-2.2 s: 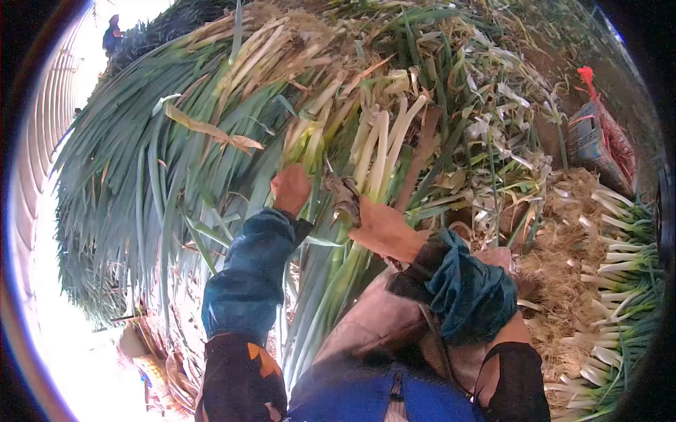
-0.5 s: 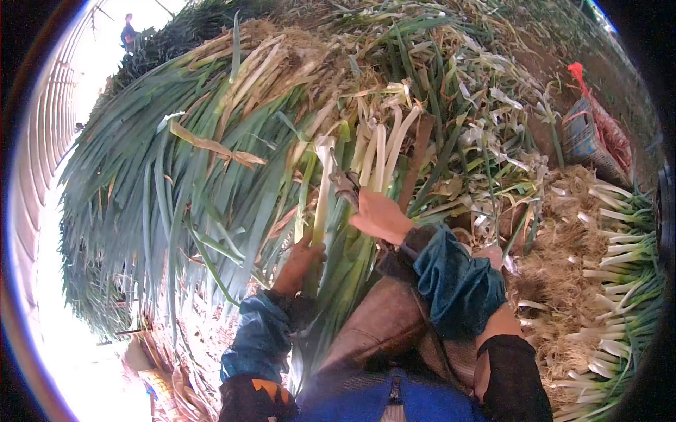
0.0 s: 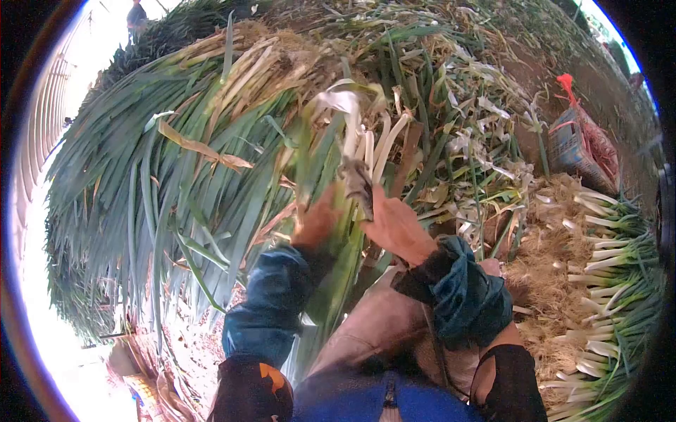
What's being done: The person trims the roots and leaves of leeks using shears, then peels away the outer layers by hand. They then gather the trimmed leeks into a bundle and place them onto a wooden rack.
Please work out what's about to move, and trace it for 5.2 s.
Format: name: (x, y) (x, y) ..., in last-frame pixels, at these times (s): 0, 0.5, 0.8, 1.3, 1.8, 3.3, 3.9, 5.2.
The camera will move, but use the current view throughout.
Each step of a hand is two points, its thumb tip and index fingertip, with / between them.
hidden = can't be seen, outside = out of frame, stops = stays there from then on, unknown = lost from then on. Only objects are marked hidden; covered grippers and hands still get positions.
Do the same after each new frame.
metal shears-like trimming tool: (357, 185) (359, 192) (333, 193) (343, 197) (332, 200) (318, 230) (328, 207) (319, 206)
single leek: hidden hidden hidden (311, 201) (308, 202) (288, 228) (296, 273) (298, 286)
left hand: (342, 211)/(333, 186) (265, 208)/(247, 192) (262, 218)/(252, 206) (295, 191)/(299, 183) (317, 193)/(311, 183) (285, 207)/(300, 216) (293, 261)/(314, 263) (292, 275)/(315, 272)
right hand: (366, 223)/(381, 201) (363, 221)/(378, 202) (344, 231)/(358, 210) (353, 230)/(367, 221) (343, 232)/(355, 214) (341, 269)/(349, 239) (337, 244)/(349, 222) (325, 235)/(340, 221)

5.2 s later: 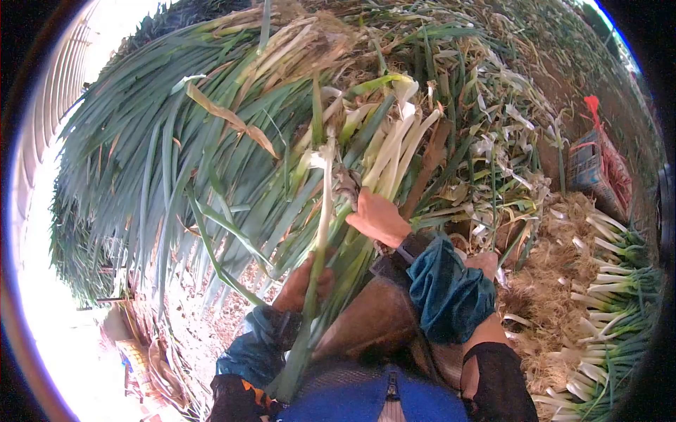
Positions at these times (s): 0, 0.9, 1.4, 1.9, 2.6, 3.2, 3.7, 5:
metal shears-like trimming tool: (346, 187) (386, 174) (378, 180) (360, 190) (351, 219) (346, 209) (352, 200) (377, 178)
single leek: (317, 264) (363, 187) (368, 211) (368, 211) hidden hidden hidden hidden
single leek: hidden hidden (298, 161) (295, 166) (318, 208) (314, 196) (315, 236) (362, 203)
left hand: (308, 253)/(331, 253) (358, 185)/(358, 173) (284, 172)/(277, 156) (292, 180)/(284, 168) (317, 205)/(323, 201) (324, 186)/(315, 180) (322, 237)/(321, 232) (294, 163)/(290, 159)
right hand: (349, 216)/(366, 204) (389, 213)/(407, 194) (380, 213)/(396, 200) (369, 228)/(381, 213) (363, 257)/(375, 234) (358, 247)/(371, 226) (360, 237)/(375, 221) (380, 212)/(396, 196)

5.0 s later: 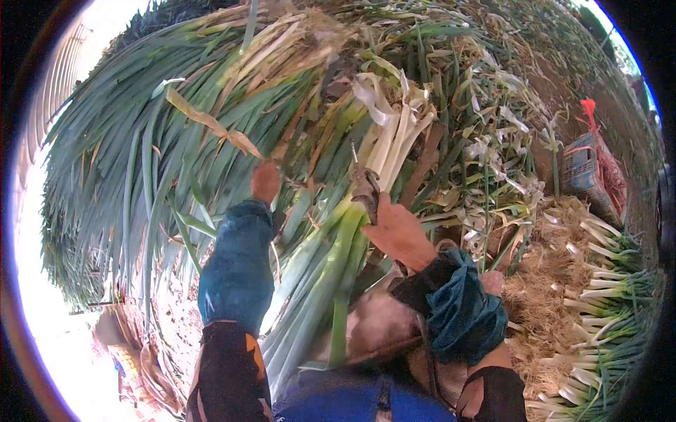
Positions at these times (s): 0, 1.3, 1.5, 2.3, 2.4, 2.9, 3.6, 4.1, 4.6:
metal shears-like trimming tool: (364, 189) (365, 198) (356, 207) (362, 196) (368, 192) (399, 187) (417, 162) (408, 160) (383, 181)
thick leek: hidden (330, 179) (317, 195) (308, 247) (318, 226) (364, 206) (369, 228) (367, 231) (357, 216)
left hand: (279, 169)/(275, 164) (342, 175)/(341, 165) (323, 210)/(315, 182) (320, 279)/(307, 230) (325, 256)/(315, 212) (372, 208)/(362, 175) (372, 265)/(369, 227) (363, 264)/(361, 227) (342, 202)/(340, 199)
right hand: (367, 227)/(385, 209) (368, 241)/(385, 227) (362, 244)/(377, 230) (365, 239)/(382, 222) (372, 235)/(391, 217) (399, 232)/(422, 213) (419, 197)/(434, 185) (403, 193)/(417, 180) (383, 216)/(403, 202)

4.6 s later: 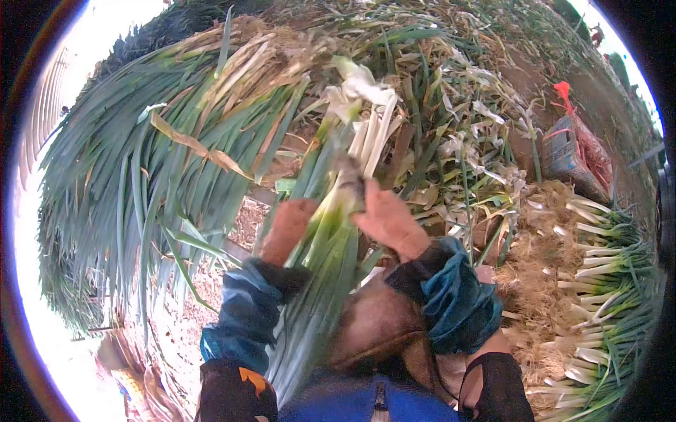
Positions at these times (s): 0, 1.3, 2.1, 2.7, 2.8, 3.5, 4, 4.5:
metal shears-like trimming tool: (351, 183) (334, 204) (363, 185) (350, 197) (344, 201) (313, 229) (350, 200) (378, 182)
single leek: (304, 185) (289, 209) (327, 215) hidden hidden hidden hidden hidden
thin leek: hidden hidden hidden (304, 220) (301, 223) (274, 223) (323, 181) hidden
bundle of peeled leeks: (332, 232) (332, 232) (332, 232) (332, 232) (332, 232) (332, 232) (332, 232) (342, 211)
left hand: (316, 207)/(315, 205) (290, 220)/(286, 210) (328, 229)/(327, 217) (297, 234)/(307, 219) (295, 232)/(306, 227) (280, 221)/(281, 217) (325, 187)/(326, 174) (341, 228)/(337, 207)
right hand: (353, 216)/(372, 201) (340, 239)/(356, 223) (365, 217)/(385, 203) (352, 230)/(369, 215) (349, 236)/(364, 218) (327, 267)/(341, 245) (352, 237)/(373, 213) (378, 203)/(397, 187)

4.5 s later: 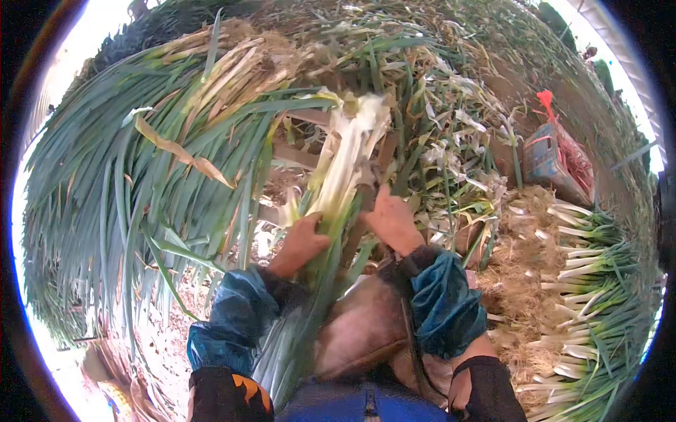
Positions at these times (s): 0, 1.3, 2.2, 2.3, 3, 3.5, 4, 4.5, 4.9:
metal shears-like trimming tool: (365, 192) (344, 195) hidden hidden hidden hidden hidden hidden hidden
bundle of peeled leeks: (330, 222) (318, 240) (318, 240) (318, 240) (320, 233) (325, 227) (325, 278) (415, 361) (419, 347)
long loose leek leaf: hidden (270, 144) (277, 128) (261, 121) hidden hidden hidden hidden hidden
clump of peeled leek skins: hidden hidden hidden hidden hidden hidden hidden (489, 229) (462, 211)
left hand: (329, 239)/(324, 217) (246, 45)/(253, 35) (243, 65)/(240, 75) (246, 64)/(237, 69) (258, 120)/(257, 119) (327, 183)/(340, 186) (343, 239)/(354, 224) (425, 368)/(424, 321) (427, 366)/(431, 312)
right hand: (365, 213)/(384, 197) (349, 233)/(363, 212) (378, 190)/(387, 187) (359, 192)/(367, 192) (339, 193)/(341, 195) (344, 195)/(335, 189) (349, 263)/(350, 233) (491, 344)/(497, 311) (490, 259)/(497, 250)

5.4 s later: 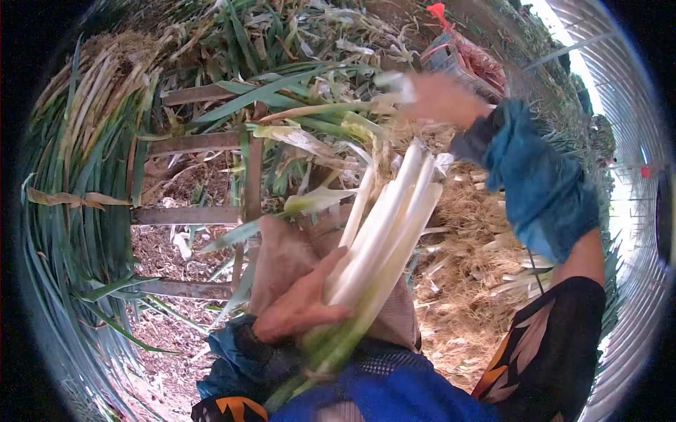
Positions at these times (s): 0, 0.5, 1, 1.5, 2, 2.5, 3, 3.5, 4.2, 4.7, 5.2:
bundle of peeled leeks: (357, 289) (362, 290) (369, 290) (366, 282) (367, 278) (367, 274) (360, 278) (369, 285) (370, 285) (372, 287) (381, 284)
clump of peeled leek skins: (343, 112) (327, 138) (320, 148) (377, 64) hidden hidden hidden hidden hidden hidden hidden
left hand: (355, 318)/(342, 249) (353, 318)/(350, 258) (352, 317)/(357, 262) (344, 305)/(354, 250) (348, 316)/(354, 255) (357, 310)/(362, 252) (348, 300)/(348, 245) (354, 300)/(363, 251) (341, 301)/(352, 251) (338, 304)/(351, 253) (359, 300)/(369, 250)
right hand: (410, 112)/(417, 89) (380, 158)/(375, 150) (383, 174)/(376, 160) (430, 50)/(425, 33) (423, 229)/(433, 210) (410, 212)/(420, 201) (453, 82)/(458, 72) (405, 188)/(405, 171) (406, 122)/(408, 115) (449, 183)/(451, 177) (431, 150)/(434, 144)

